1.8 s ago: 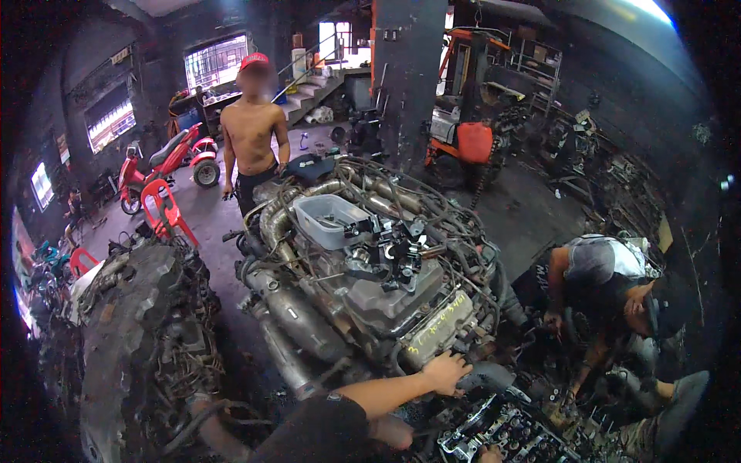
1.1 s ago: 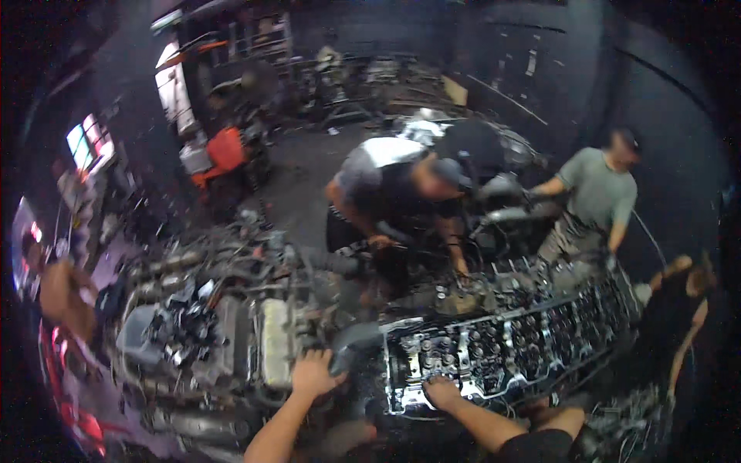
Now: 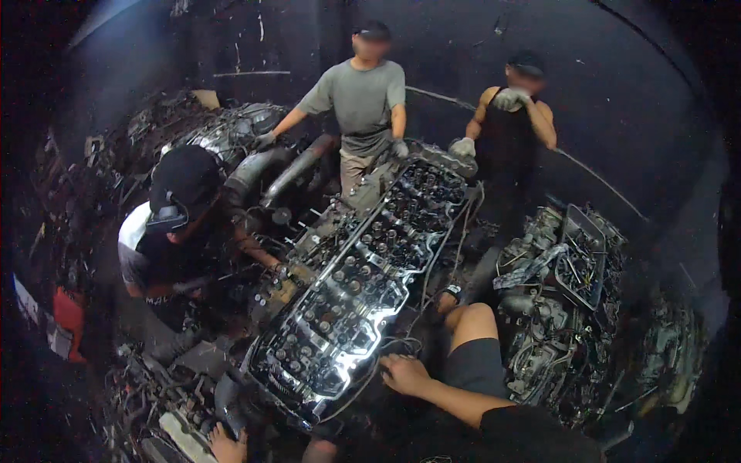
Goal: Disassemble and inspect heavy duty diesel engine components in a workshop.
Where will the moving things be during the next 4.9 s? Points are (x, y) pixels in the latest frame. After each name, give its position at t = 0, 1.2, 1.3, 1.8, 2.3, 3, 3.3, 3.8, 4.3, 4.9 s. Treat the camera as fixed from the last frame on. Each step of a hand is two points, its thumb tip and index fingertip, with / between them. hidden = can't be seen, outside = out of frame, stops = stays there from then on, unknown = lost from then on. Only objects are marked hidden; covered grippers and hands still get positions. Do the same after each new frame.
oily grey rag: (530, 266) (530, 266) (530, 266) (530, 266) hidden hidden hidden (579, 317) (507, 359) (455, 363)
left hand: (242, 434)/(216, 425) (188, 455)/(157, 378) (199, 460)/(165, 380) (299, 126)/(302, 115) (382, 158)/(366, 151) (303, 158)/(292, 147) (344, 186)/(342, 182) (397, 275)/(398, 277) (466, 375)/(469, 354) (422, 393)/(421, 369)
right hand: (386, 376)/(385, 362) (541, 317)/(549, 307) (544, 295)/(552, 284) (545, 272)/(544, 267) (602, 273)/(607, 266) (571, 264)/(573, 267) (626, 227)/(618, 222) (616, 265)/(610, 266) (519, 348)/(518, 339) (468, 363)/(466, 347)

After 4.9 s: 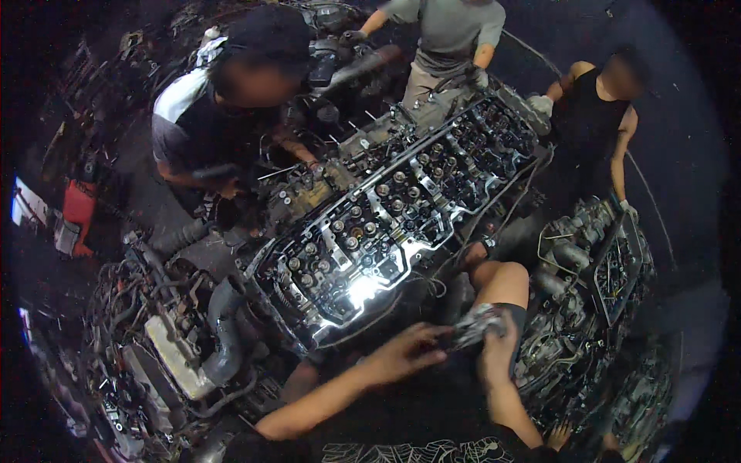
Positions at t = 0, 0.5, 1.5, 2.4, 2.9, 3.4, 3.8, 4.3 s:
oily grey rag: (477, 326) (472, 347) (475, 190) (486, 189) (475, 178) (475, 186) (470, 192) (492, 184)
left hand: (441, 355)/(445, 325) (391, 276)/(379, 271) (426, 139)/(432, 135) (409, 229)/(404, 229) (380, 234)/(385, 226) (419, 223)/(422, 214) (408, 227)/(404, 222) (395, 240)/(390, 231)
right hand: (490, 331)/(494, 313) (480, 337)/(473, 323) (495, 164)/(481, 170) (518, 158)/(503, 162) (526, 153)/(510, 155) stops

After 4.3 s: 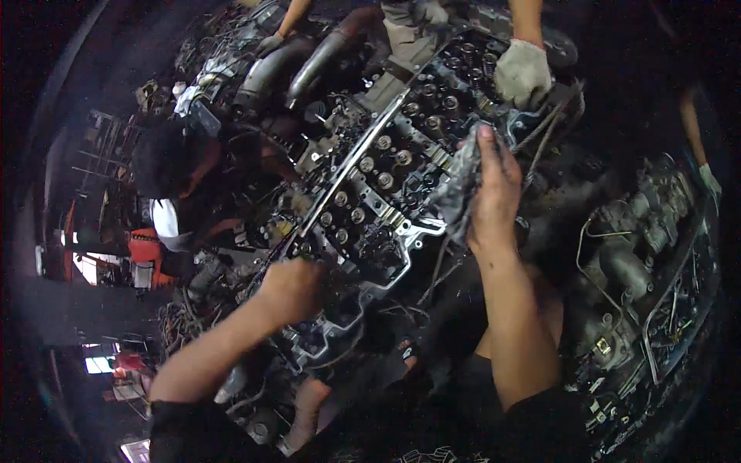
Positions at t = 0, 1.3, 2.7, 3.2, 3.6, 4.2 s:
left hand: (313, 297)/(312, 285) (331, 317)/(332, 313) (296, 352)/(295, 344) (305, 347)/(307, 339) stops
right hand: (485, 132)/(466, 136) (457, 137)/(442, 147) (459, 142)/(450, 144) (452, 145)/(440, 156) (457, 142)/(446, 151) (450, 141)/(442, 149)

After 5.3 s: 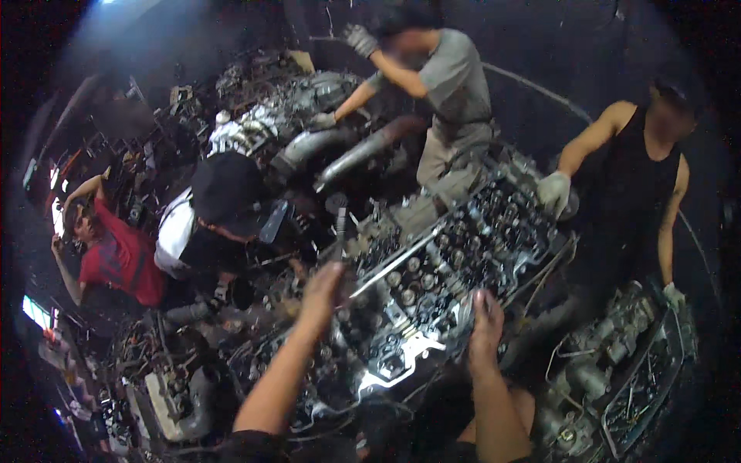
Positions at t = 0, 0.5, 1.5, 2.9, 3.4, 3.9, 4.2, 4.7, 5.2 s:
oily grey rag: (465, 324) (446, 307) (443, 283) (478, 285) (323, 367) (201, 414) (209, 410) (206, 401) (212, 401)
long dark metal bolt: (340, 234) (368, 142) (398, 120) (416, 146) hidden hidden hidden hidden hidden
left hand: (336, 265)/(343, 272) (377, 148)/(386, 156) (405, 127)/(412, 133) (434, 168)/(424, 160) (304, 328)/(321, 334) (205, 414)/(193, 406) (211, 411)/(199, 402) (209, 401)/(196, 395) (216, 406)/(203, 401)
right hand: (485, 295)/(480, 293) (433, 300)/(435, 295) (444, 279)/(450, 269) (471, 282)/(481, 277) (361, 394)/(368, 363) (367, 375)/(366, 367) (372, 374)/(370, 370) (374, 376)/(367, 368) (370, 379)/(363, 373)

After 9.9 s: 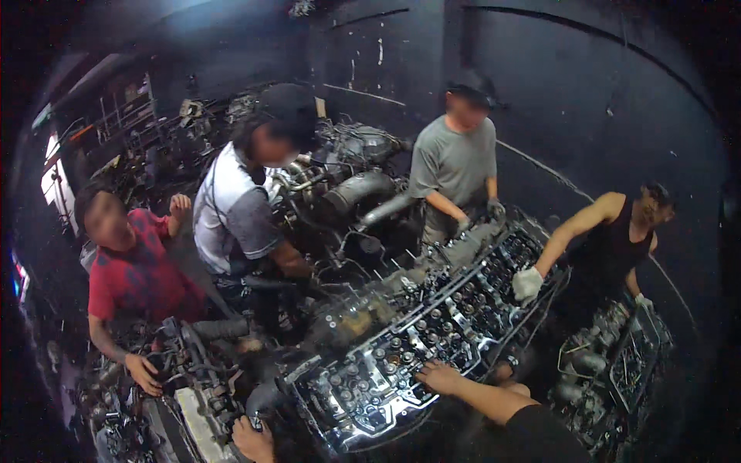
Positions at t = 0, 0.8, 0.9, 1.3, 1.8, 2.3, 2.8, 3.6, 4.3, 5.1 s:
right hand: (428, 387)/(419, 377) (427, 387)/(418, 378) (426, 387)/(417, 378) (426, 384)/(418, 377) (428, 386)/(419, 378) (426, 385)/(419, 377) (429, 386)/(421, 377) (435, 378)/(428, 372) (435, 382)/(425, 373) (386, 408)/(385, 406)

